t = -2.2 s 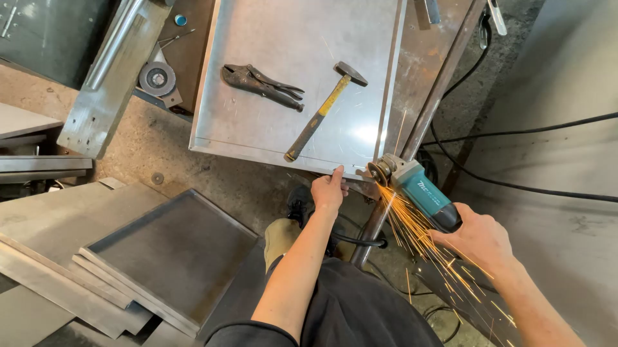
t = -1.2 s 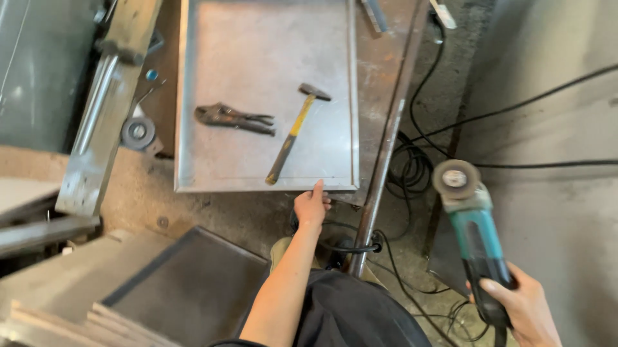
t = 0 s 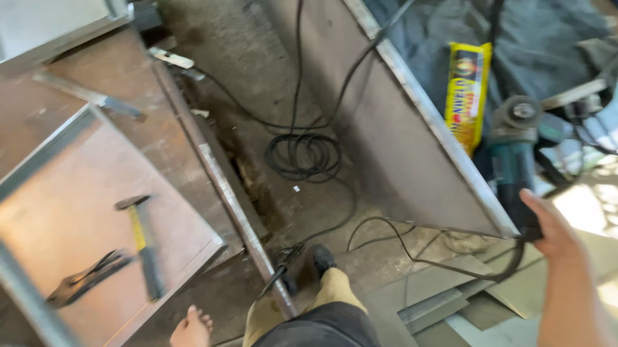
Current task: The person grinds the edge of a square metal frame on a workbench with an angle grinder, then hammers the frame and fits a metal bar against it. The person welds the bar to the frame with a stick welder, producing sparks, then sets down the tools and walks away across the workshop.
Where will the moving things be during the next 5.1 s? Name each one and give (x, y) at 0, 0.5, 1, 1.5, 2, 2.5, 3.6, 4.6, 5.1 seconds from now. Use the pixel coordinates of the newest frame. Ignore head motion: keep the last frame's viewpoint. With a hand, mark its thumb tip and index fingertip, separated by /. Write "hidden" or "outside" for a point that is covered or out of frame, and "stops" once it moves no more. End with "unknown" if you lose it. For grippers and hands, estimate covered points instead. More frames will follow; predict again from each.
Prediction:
yellow and gray handled hammer: (143, 247) (175, 228) (172, 229) (256, 256) (263, 284) (257, 280) (262, 277) (265, 262) (260, 290)
square metal tray frame: (97, 236) (97, 236) (97, 236) (68, 219) (93, 213) stops
left hand: (193, 305)/(203, 310) (185, 256)/(179, 260) (174, 240)/(164, 241) (222, 268)/(215, 246) (242, 252)/(233, 217) (236, 256)/(232, 218) stops

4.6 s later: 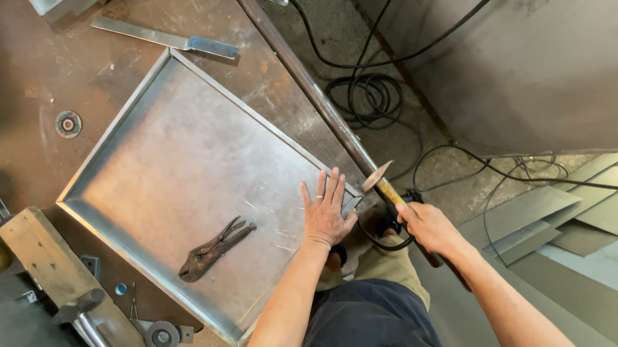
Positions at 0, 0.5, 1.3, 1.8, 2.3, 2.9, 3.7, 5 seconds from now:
yellow and gray handled hammer: (404, 210) (392, 240) (389, 233) (404, 210) (387, 223) (386, 218) (402, 204) (335, 264)
square metal tray frame: (206, 198) (209, 197) (210, 199) (207, 196) (206, 194) (205, 196) (211, 183) (196, 196)
left hand: (354, 213)/(342, 174) (353, 212)/(341, 173) (353, 213)/(341, 174) (354, 213)/(341, 174) (354, 213)/(342, 175) (353, 212)/(342, 174) (353, 209)/(341, 175) (328, 205)/(336, 179)
right hand: (398, 206)/(403, 224) (376, 237)/(378, 247) (381, 221)/(386, 227) (394, 208)/(404, 214) (378, 221)/(391, 226) (380, 215)/(392, 218) (396, 199)/(407, 212) (349, 239)/(335, 246)

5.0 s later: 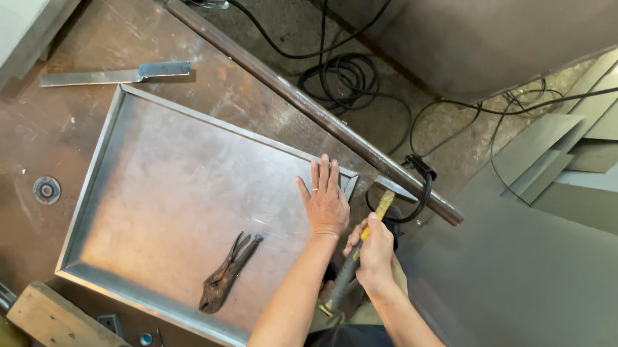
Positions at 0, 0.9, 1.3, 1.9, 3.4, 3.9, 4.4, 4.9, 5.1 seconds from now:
yellow and gray handled hammer: (363, 241) (380, 157) (326, 125) (308, 147) (414, 157) (433, 176) (336, 163) (299, 185) (286, 185)
square metal tray frame: (203, 222) (211, 225) (207, 224) (236, 213) (224, 195) (226, 191) (222, 181) (221, 189) (223, 189)
left hand: (335, 187)/(333, 159) (338, 190)/(332, 162) (331, 215)/(316, 204) (307, 292)/(329, 293) (321, 194)/(310, 196) (345, 192)/(318, 179) (358, 156)/(348, 131) (360, 155)/(348, 133) (362, 155)/(350, 128)
right hand: (367, 211)/(356, 223) (377, 162)/(384, 155) (327, 133)/(328, 125) (315, 160)/(318, 150) (391, 164)/(409, 167) (419, 172)/(431, 178) (350, 171)/(338, 142) (303, 192)/(287, 158) (296, 189)/(290, 179)

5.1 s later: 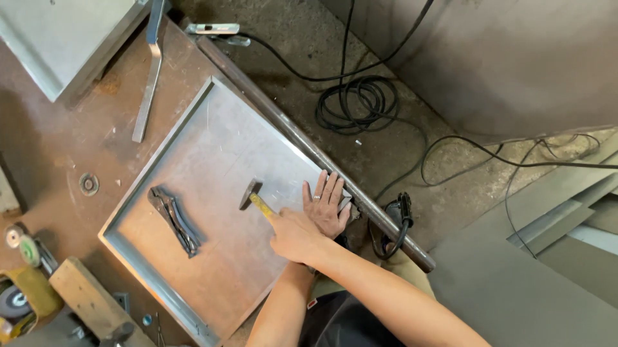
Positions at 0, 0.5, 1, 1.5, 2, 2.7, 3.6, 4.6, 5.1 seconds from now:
yellow and gray handled hammer: (275, 222) (271, 257) (260, 254) (365, 205) (395, 220) (369, 222) (263, 270) stops
locking pliers: (174, 221) (174, 221) (174, 221) (174, 221) (174, 221) (174, 221) (257, 246) (306, 194) (305, 197)
square metal tray frame: (222, 214) (227, 213) (227, 213) (211, 222) (224, 211) (223, 213) (224, 222) stops
left hand: (348, 207)/(340, 181) (307, 283)/(308, 258) (257, 278)/(246, 282) (325, 235)/(316, 216) (334, 209)/(337, 183) (340, 207)/(339, 182) (250, 260)/(243, 251) (282, 175)/(283, 154) (307, 202)/(281, 159)
right hand: (278, 233)/(275, 221) (392, 211)/(393, 204) (347, 216)/(348, 210) (358, 213)/(359, 197) (383, 218)/(392, 226) (360, 225)/(371, 227) (277, 255)/(268, 224) (326, 218)/(307, 181) (322, 211)/(308, 183)

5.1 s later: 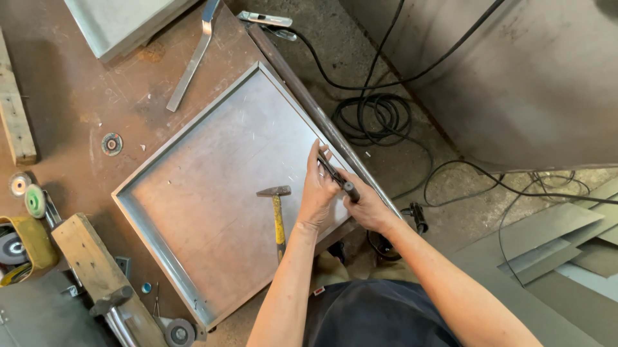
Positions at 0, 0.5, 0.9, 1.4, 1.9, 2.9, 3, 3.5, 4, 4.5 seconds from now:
locking pliers: (336, 175) (325, 187) (331, 187) (332, 189) (333, 199) (335, 194) (337, 191) (329, 200) (261, 209) (242, 224)
black welding electrode holder: (418, 218) (418, 218) (408, 214) (413, 217) (423, 211) (433, 204) (428, 210) (414, 219) (414, 212) (414, 212)
left hand: (343, 177)/(316, 138) (329, 172)/(298, 159) (328, 169)/(309, 156) (328, 168)/(307, 156) (330, 173)/(299, 167) (364, 199)/(317, 168) (368, 205)/(315, 172) (344, 202)/(306, 177) (274, 195)/(258, 207) (288, 230)/(275, 236)
right hand: (345, 195)/(337, 166) (400, 192)/(407, 183) (402, 211)/(402, 217) (410, 231)/(410, 234) (415, 227)/(417, 230) (424, 203)/(424, 207) (420, 204)/(420, 207) (411, 209)/(410, 213) (430, 212)/(429, 215) (420, 204)/(422, 199)

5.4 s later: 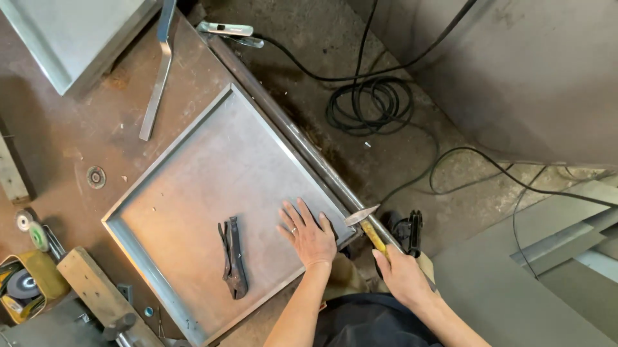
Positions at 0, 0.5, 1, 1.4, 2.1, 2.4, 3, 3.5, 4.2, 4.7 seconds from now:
yellow and gray handled hammer: (384, 253) (384, 221) (350, 195) (353, 249) (292, 259) (277, 258) (268, 253) (383, 277) (357, 273) (359, 274)
locking pliers: (233, 258) (233, 258) (233, 258) (233, 258) (245, 258) (245, 257) (252, 255) stops
square metal tray frame: (227, 220) (227, 214) (227, 217) (235, 208) (235, 208) (235, 208) (235, 208) (235, 208) (240, 200) (235, 202)
left hand: (322, 211)/(297, 196) (318, 213)/(297, 197) (322, 212)/(301, 196) (301, 213)/(293, 202) (250, 249)/(224, 241) (262, 248)/(232, 238) (278, 243)/(266, 248) (361, 233)/(355, 201) (364, 228)/(368, 199) (361, 230)/(363, 202)
right hand: (376, 249)/(385, 253) (376, 218)/(387, 227) (340, 195)/(353, 199) (337, 234)/(340, 241) (301, 291)/(298, 273) (320, 297)/(316, 279) (374, 281)/(367, 272) (396, 254)/(387, 255) (376, 247)/(364, 252) (376, 244)/(368, 253)

